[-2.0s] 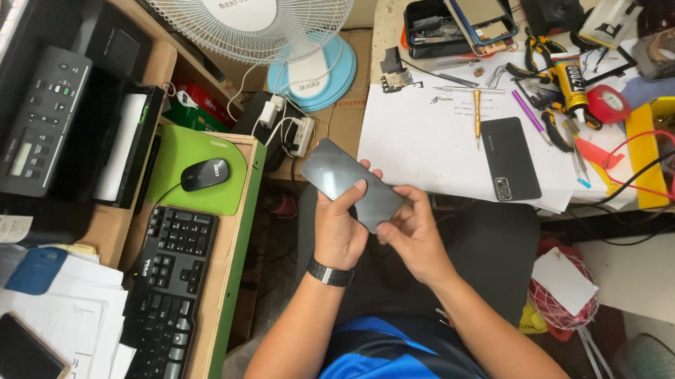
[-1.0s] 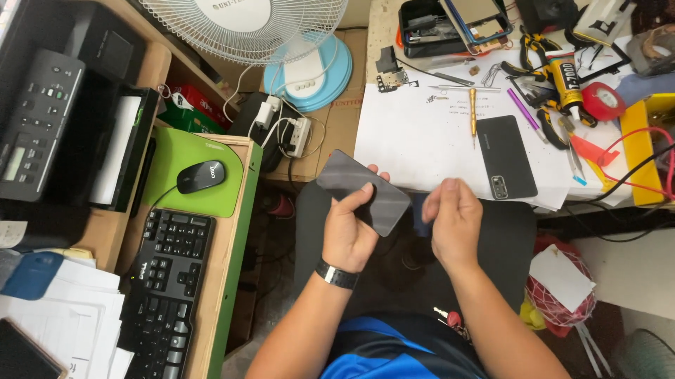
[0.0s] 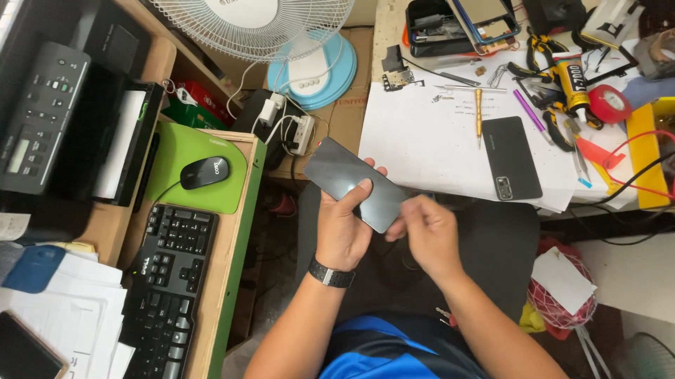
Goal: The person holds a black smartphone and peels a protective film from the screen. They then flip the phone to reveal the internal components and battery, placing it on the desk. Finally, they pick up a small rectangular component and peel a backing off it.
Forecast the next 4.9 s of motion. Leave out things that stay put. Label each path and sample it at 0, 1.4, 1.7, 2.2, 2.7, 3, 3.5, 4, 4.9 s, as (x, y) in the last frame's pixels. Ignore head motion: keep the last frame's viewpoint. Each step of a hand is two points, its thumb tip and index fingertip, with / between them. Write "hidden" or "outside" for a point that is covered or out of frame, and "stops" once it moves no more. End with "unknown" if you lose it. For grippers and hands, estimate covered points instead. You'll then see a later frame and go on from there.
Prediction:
black smartphone with exposed internals: (356, 185) (415, 167) (419, 167) (411, 172) (410, 175) (408, 177) (380, 197) (378, 208) (392, 217)
left hand: (373, 183)/(350, 164) (404, 222)/(385, 203) (396, 221)/(386, 210) (378, 203)/(375, 210) (367, 205)/(371, 217) (386, 227)/(383, 222) (348, 183)/(349, 162) (353, 187)/(366, 186) (392, 212)/(402, 215)
right hand: (404, 200)/(398, 222) (422, 186)/(414, 173) (425, 189)/(417, 173) (416, 192)/(409, 171) (424, 191)/(416, 170) (418, 196)/(410, 174) (400, 213)/(388, 190) (418, 200)/(409, 179) (404, 204)/(397, 197)

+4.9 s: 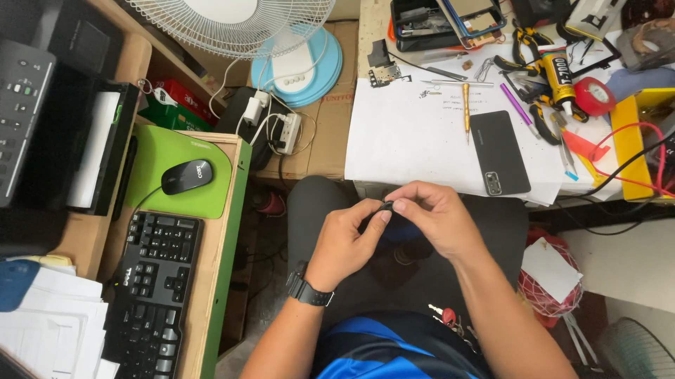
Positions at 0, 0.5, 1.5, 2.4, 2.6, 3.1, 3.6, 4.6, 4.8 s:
black smartphone with exposed internals: (382, 218) (383, 219) (385, 241) (387, 232) (385, 234) (386, 227) (391, 237) (372, 213) (381, 217)
left hand: (382, 213)/(392, 216) (384, 218)/(392, 220) (379, 225)/(386, 229) (376, 216)/(383, 220) (377, 218)/(382, 221) (383, 216)/(384, 217) (384, 217)/(389, 221) (351, 191)/(366, 195) (360, 191)/(377, 188)
right hand: (393, 204)/(386, 197) (391, 201)/(387, 203) (401, 217)/(399, 202) (411, 220)/(401, 221) (412, 220)/(401, 224) (406, 209)/(404, 223) (426, 192)/(409, 204) (423, 192)/(418, 222) (405, 196)/(401, 193)

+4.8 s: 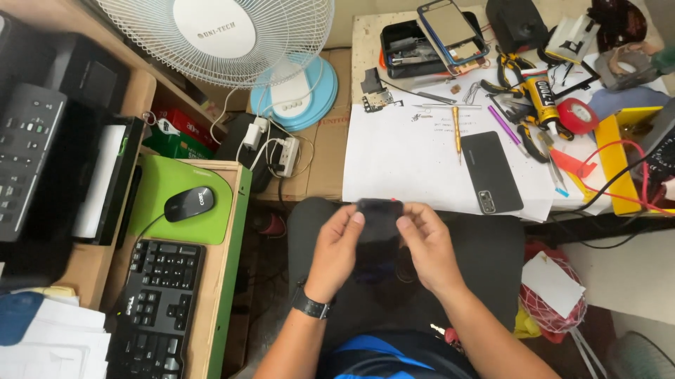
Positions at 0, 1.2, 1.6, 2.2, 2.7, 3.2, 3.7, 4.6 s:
black smartphone with exposed internals: (379, 238) (400, 241) (401, 241) (405, 221) (364, 232) (370, 227) (376, 223) (337, 205)
left hand: (357, 213)/(373, 209) (373, 203)/(382, 200) (377, 204)/(384, 206) (389, 231)/(368, 190) (334, 204)/(385, 200) (340, 202)/(377, 204) (348, 202)/(376, 203) (316, 182)/(336, 172)
right hand: (402, 217)/(397, 214) (417, 211)/(412, 215) (421, 211)/(416, 215) (424, 193)/(422, 194) (409, 193)/(409, 220) (398, 220)/(392, 216) (399, 225)/(392, 226) (402, 186)/(416, 156)

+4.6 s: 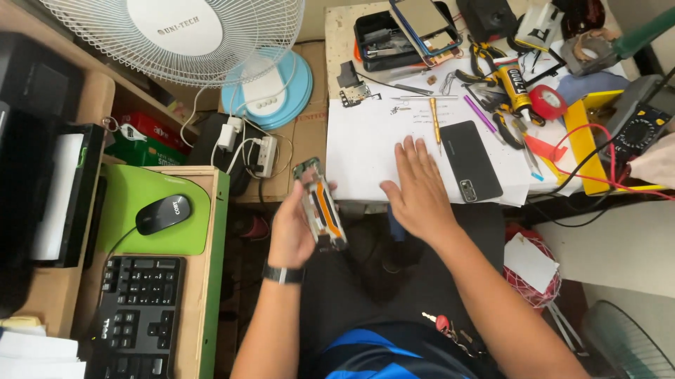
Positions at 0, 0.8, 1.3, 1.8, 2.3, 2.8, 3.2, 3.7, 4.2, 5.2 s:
black smartphone with exposed internals: (321, 205) (325, 198) (307, 194) (302, 196) (315, 195) (363, 188) (383, 172) (382, 181) (382, 172) (383, 168)
left hand: (298, 183)/(318, 171) (314, 174)/(326, 165) (292, 171)/(305, 160) (278, 173)/(296, 161) (290, 175)/(305, 166) (351, 188)/(350, 158) (353, 201)/(354, 197) (324, 219)/(334, 212) (343, 226)/(347, 242) (345, 214)/(351, 209)
right hand: (386, 181)/(397, 150) (374, 178)/(381, 144) (361, 179)/(375, 141) (330, 241)/(325, 227) (369, 203)/(363, 201) (393, 200)/(380, 192) (413, 192)/(404, 182) (390, 207)/(389, 197) (376, 202)/(382, 193) (380, 233)/(345, 205)

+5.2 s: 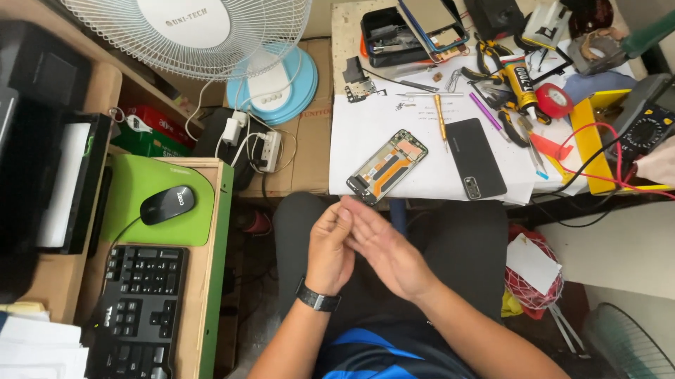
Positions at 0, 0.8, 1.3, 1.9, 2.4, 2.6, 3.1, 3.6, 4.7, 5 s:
silver phone battery with yellow edge: (545, 25) (545, 25) (545, 25) (545, 25) (545, 25) (545, 25) (545, 25) (555, 5) (392, 221) (390, 230)
left hand: (348, 208)/(354, 203) (260, 201)/(295, 234) (374, 218)/(373, 208) (372, 197)/(378, 230) (400, 193)/(402, 169) (384, 179)/(398, 194) (405, 194)/(405, 169) (404, 182)/(409, 184) (360, 198)/(403, 196) (373, 218)/(392, 210)
right hand: (383, 226)/(348, 199) (337, 232)/(313, 240) (369, 214)/(380, 186) (427, 192)/(413, 213) (398, 211)/(402, 174) (382, 225)/(383, 185) (518, 55)/(529, 44) (523, 33)/(551, 7) (403, 223)/(405, 191) (391, 234)/(401, 226)

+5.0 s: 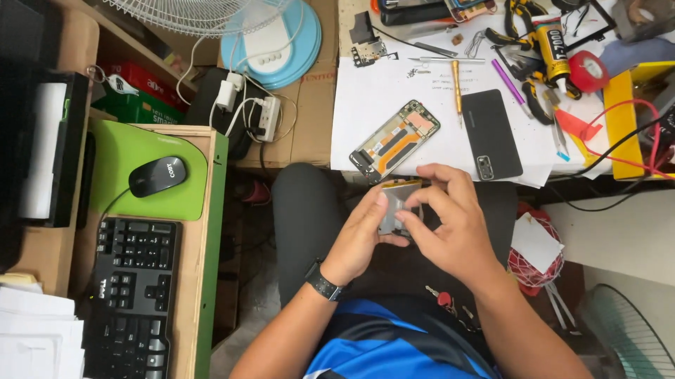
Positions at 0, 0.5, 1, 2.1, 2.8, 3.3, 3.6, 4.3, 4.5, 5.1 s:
silver phone battery with yellow edge: (399, 207) (396, 211) (397, 209) (395, 209) (386, 207) (389, 208) (392, 207) (392, 211) (388, 212) (380, 204)
left hand: (381, 194)/(400, 185) (381, 196)/(396, 184) (382, 194)/(397, 186) (398, 205)/(394, 188) (385, 201)/(383, 183) (391, 203)/(387, 184) (393, 202)/(390, 184) (389, 199)/(391, 185) (395, 201)/(390, 190) (390, 187)/(381, 179)
right hand: (399, 213)/(411, 204) (413, 211)/(418, 198) (418, 203)/(422, 192) (420, 196)/(421, 191) (432, 193)/(433, 190) (409, 201)/(409, 196) (412, 206)/(412, 205) (416, 198)/(416, 203) (411, 201)/(409, 205) (398, 225)/(400, 211)

